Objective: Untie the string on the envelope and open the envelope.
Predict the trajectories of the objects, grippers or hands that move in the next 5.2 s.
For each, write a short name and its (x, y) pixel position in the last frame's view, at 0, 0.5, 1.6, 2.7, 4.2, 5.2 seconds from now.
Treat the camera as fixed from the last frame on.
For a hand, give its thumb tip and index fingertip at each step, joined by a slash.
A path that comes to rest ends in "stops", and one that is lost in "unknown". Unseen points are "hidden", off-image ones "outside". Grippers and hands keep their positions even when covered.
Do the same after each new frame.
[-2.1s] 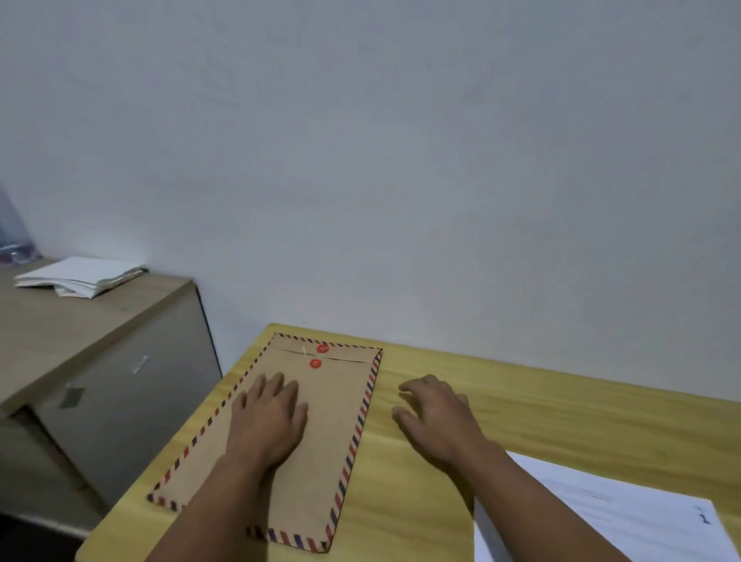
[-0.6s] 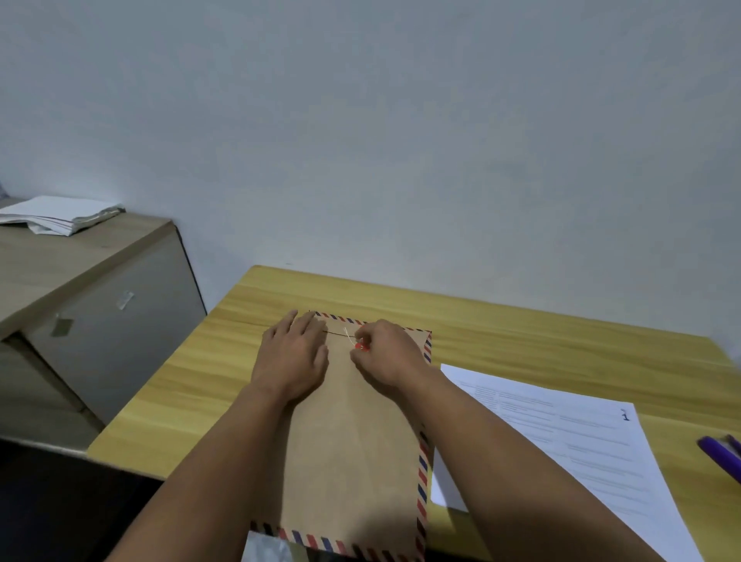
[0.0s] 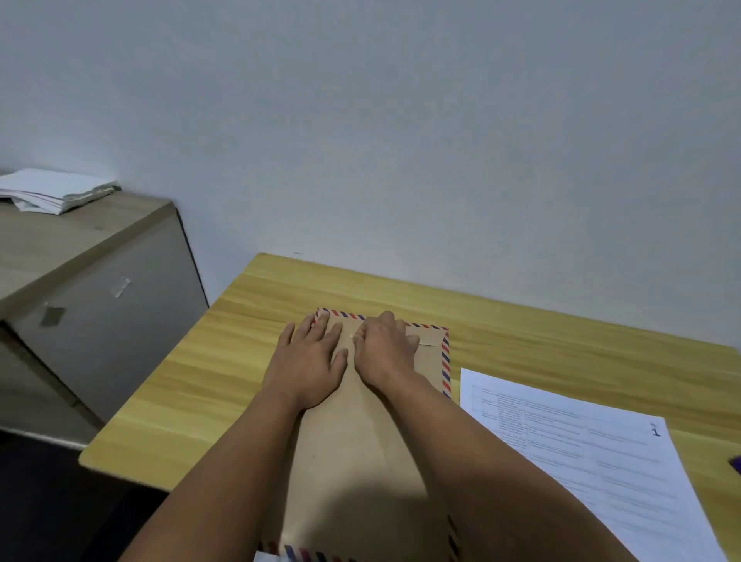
right hand: (359, 332)/(360, 336) (407, 337)/(404, 343) (369, 345)/(375, 348) (361, 345)/(362, 357) (387, 321)/(382, 322) (389, 298)/(387, 299)

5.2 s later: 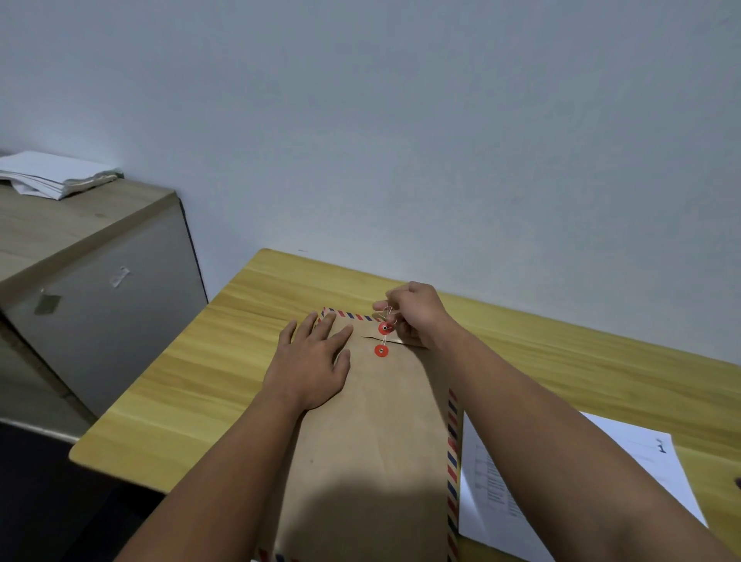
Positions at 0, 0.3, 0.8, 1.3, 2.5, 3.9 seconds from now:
brown string-tie envelope with striped border: (368, 426) (367, 426) (366, 426) (368, 427) (322, 374) (322, 376)
left hand: (346, 349)/(349, 323) (346, 350)/(349, 325) (346, 350)/(349, 325) (347, 351)/(348, 337) (448, 372)/(401, 333) (416, 410)/(419, 350)
right hand: (395, 300)/(392, 302) (391, 328)/(398, 333) (372, 362)/(373, 362) (432, 294)/(427, 292) (454, 362)/(451, 370) (447, 403)/(438, 384)

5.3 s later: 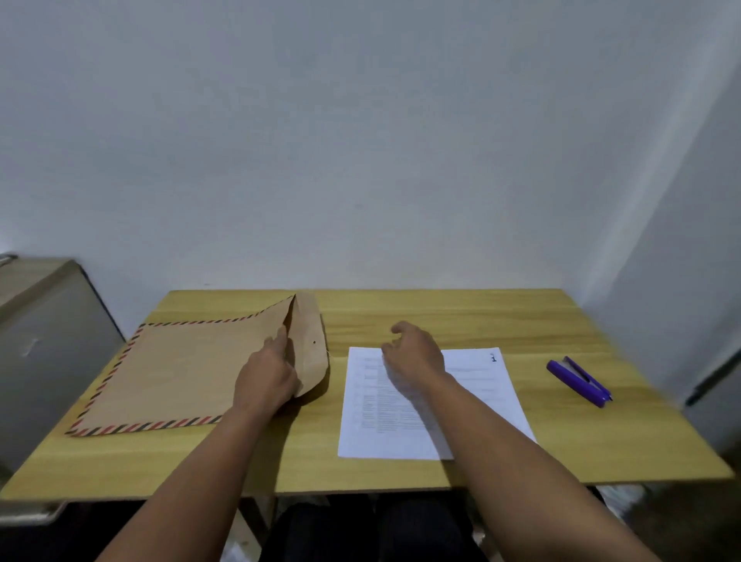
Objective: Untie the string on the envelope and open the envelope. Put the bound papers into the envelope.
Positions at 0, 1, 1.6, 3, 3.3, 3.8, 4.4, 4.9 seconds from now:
brown string-tie envelope with striped border: (199, 371) (211, 370) (210, 368) (234, 370) (246, 365) (246, 372) (247, 373) (252, 380)
stapled white printed papers: (423, 406) (438, 374) (400, 329) (350, 348) (343, 339) (348, 346) (337, 329) (343, 338)
left hand: (288, 374)/(279, 325) (290, 376)/(288, 331) (288, 368)/(290, 330) (317, 358)/(317, 327) (334, 347)/(328, 322) (335, 351)/(334, 308) (337, 359)/(330, 311) (352, 369)/(337, 330)
right hand: (386, 345)/(394, 330) (500, 332)/(489, 328) (458, 272)/(445, 268) (373, 314)/(371, 285) (348, 323)/(345, 291) (364, 335)/(353, 330) (355, 353)/(356, 347) (360, 372)/(358, 362)

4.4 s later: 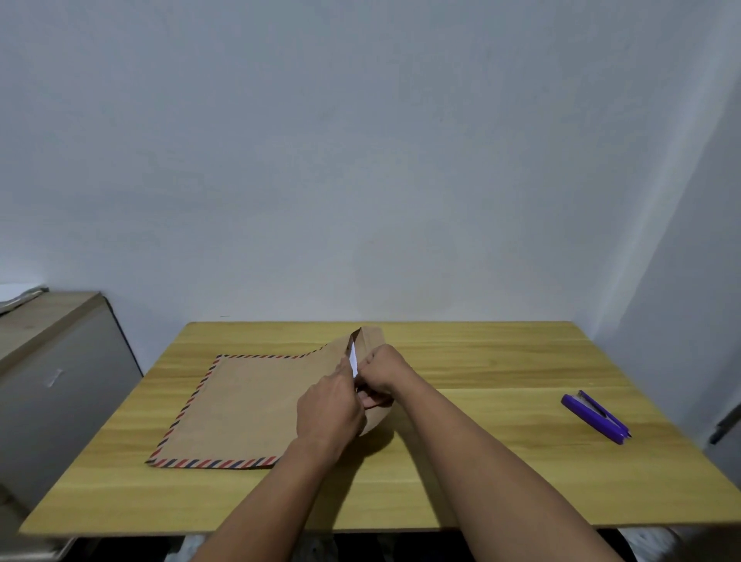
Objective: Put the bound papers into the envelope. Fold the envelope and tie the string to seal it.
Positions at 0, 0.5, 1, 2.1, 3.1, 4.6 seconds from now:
brown string-tie envelope with striped border: (266, 406) (270, 413) (268, 417) (353, 442) (361, 454) (362, 454)
left hand: (354, 392)/(347, 344) (368, 401)/(353, 362) (355, 407)/(351, 369) (360, 409)/(360, 404) (355, 384)/(341, 361) (351, 384)/(338, 362)
right hand: (370, 385)/(372, 380) (375, 405)/(374, 394) (382, 380)/(399, 371) (384, 374)/(378, 374) (377, 360)/(383, 366) (366, 362)/(372, 362)

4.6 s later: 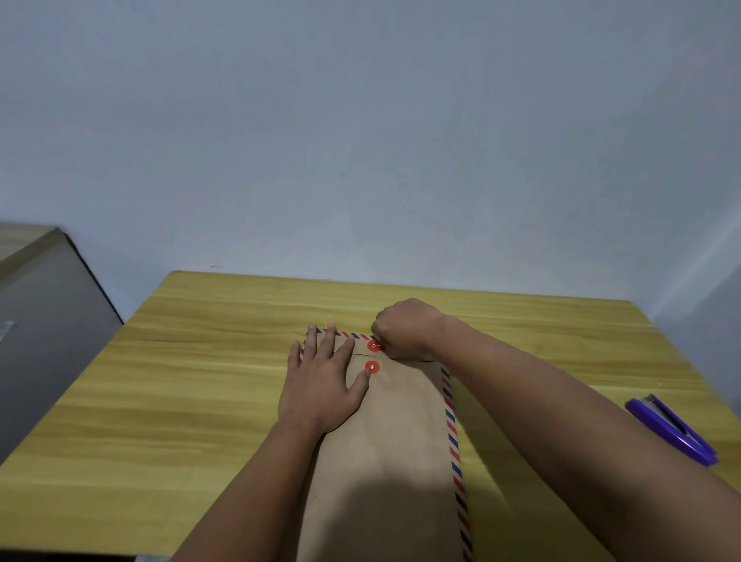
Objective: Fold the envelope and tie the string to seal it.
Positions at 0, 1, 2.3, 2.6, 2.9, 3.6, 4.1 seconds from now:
right hand: (385, 338)/(392, 339) (374, 342)/(378, 331) (414, 359)/(430, 357) (400, 341)/(405, 347) (391, 323)/(400, 332) (380, 353)/(376, 355) (385, 365)/(394, 372)

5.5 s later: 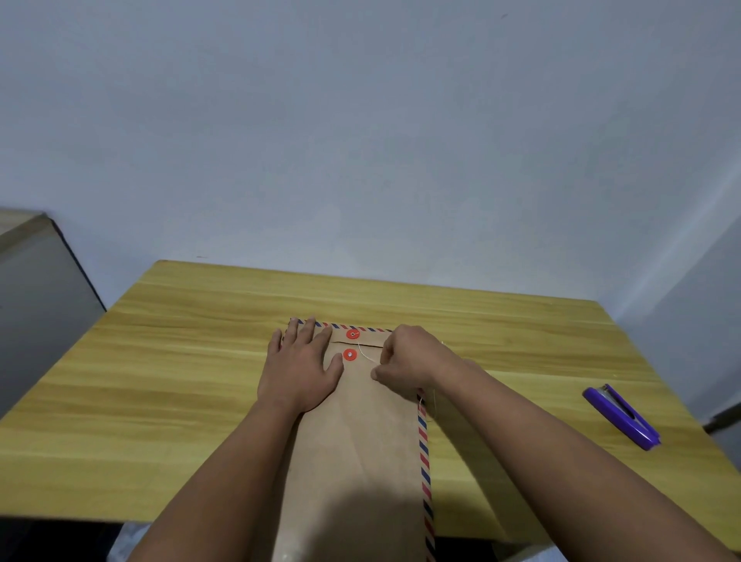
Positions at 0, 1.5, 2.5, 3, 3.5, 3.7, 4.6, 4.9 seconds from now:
left hand: (339, 353)/(328, 324) (339, 356)/(331, 330) (315, 353)/(323, 332) stops
right hand: (379, 374)/(392, 375) (367, 355)/(370, 362) (344, 359)/(341, 369) (341, 325)/(344, 331) (359, 328)/(361, 332) (362, 340)/(361, 341) (347, 355)/(344, 365) (348, 341)/(345, 350)

